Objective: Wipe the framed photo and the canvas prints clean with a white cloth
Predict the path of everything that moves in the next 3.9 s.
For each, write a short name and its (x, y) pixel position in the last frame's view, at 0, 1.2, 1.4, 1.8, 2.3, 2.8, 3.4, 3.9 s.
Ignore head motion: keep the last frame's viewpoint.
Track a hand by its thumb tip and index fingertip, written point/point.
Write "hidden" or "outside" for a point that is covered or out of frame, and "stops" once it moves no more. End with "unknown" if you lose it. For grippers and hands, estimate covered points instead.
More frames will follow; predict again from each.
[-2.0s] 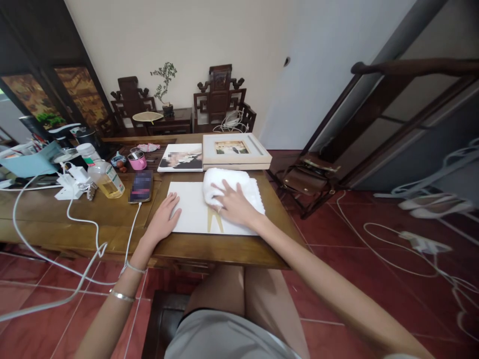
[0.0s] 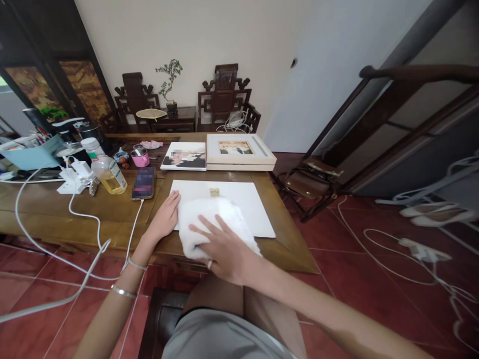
white cloth: (214, 227) (222, 196) (208, 183) (208, 181) (258, 221) (240, 182) (254, 211) (247, 195)
right hand: (204, 257)/(195, 250) (211, 209)/(205, 205) (188, 189)/(186, 188) (193, 184)/(196, 185) (250, 244)/(245, 241) (231, 193)/(227, 194) (254, 229)/(246, 225) (241, 210)/(234, 209)

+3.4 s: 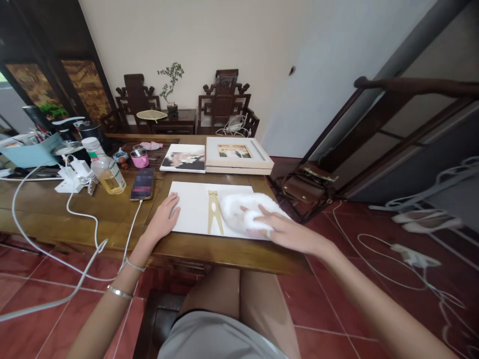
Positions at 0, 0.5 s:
white cloth: (251, 213) (244, 197)
right hand: (250, 231)/(243, 227) (238, 212)/(232, 211)

